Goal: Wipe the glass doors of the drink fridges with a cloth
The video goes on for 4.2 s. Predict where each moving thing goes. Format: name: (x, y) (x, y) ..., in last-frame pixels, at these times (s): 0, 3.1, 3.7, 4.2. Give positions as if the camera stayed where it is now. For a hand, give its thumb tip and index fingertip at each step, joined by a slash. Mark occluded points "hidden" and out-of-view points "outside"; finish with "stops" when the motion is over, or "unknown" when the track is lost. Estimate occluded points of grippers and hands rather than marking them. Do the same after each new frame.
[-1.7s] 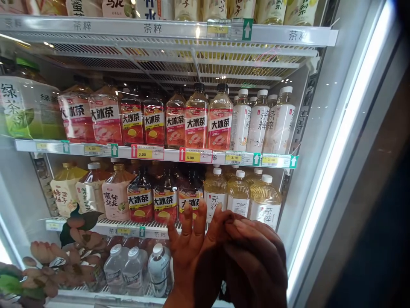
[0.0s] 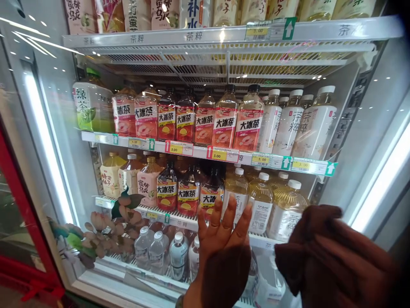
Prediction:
brown cloth: hidden (277, 248) (275, 248) (268, 247)
left hand: (244, 229)/(249, 206) (212, 228)/(221, 208) stops

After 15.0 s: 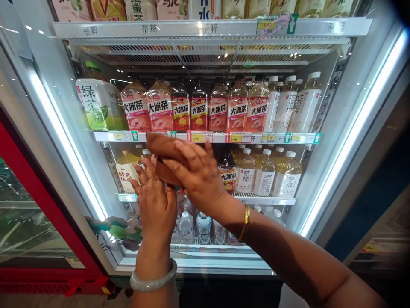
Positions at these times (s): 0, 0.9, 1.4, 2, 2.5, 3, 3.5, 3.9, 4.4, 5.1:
brown cloth: (168, 156) (184, 140) (182, 108) (199, 75) (218, 82) (270, 58) (331, 43) (358, 52) (371, 43) (389, 32)
left hand: (170, 181)/(155, 158) (167, 170)/(149, 146) (164, 134)/(147, 104) (176, 111)/(160, 73) (193, 106)/(183, 71) (239, 97)/(241, 56) (286, 87)/(292, 39) (288, 92)/(305, 38) unknown
right hand: (177, 175)/(166, 159) (193, 157)/(181, 142) (192, 132)/(180, 110) (207, 107)/(196, 73) (229, 109)/(218, 82) (271, 96)/(269, 54) (318, 83)/(326, 40) (344, 80)/(334, 57) unknown

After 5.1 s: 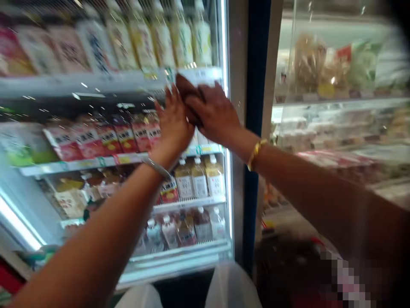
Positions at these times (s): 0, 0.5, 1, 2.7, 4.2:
brown cloth: (190, 98) (205, 85) (203, 65) outside outside
left hand: (184, 121)/(176, 89) (196, 113)/(192, 88) (198, 90)/(193, 60) outside outside
right hand: (197, 119)/(192, 97) (209, 112)/(200, 93) (207, 96)/(201, 73) outside outside

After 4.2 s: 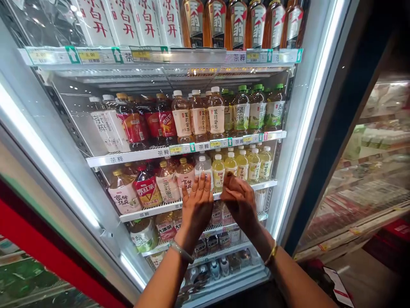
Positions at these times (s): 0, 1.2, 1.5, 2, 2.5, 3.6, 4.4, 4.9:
brown cloth: (231, 188) (198, 179) (205, 183) (189, 183) (165, 187) (117, 181) (106, 181) (95, 169)
left hand: (209, 194)/(208, 175) (190, 194)/(188, 177) (180, 192)/(180, 175) (162, 195)/(160, 177) (137, 197)/(126, 180) (117, 199)/(104, 186) (91, 194)/(66, 177) (89, 196)/(64, 178)
right hand: (226, 196)/(227, 189) (196, 192)/(195, 184) (201, 191)/(201, 183) (186, 195)/(184, 186) (161, 198)/(157, 189) (114, 200)/(102, 188) (103, 200)/(88, 186) unknown

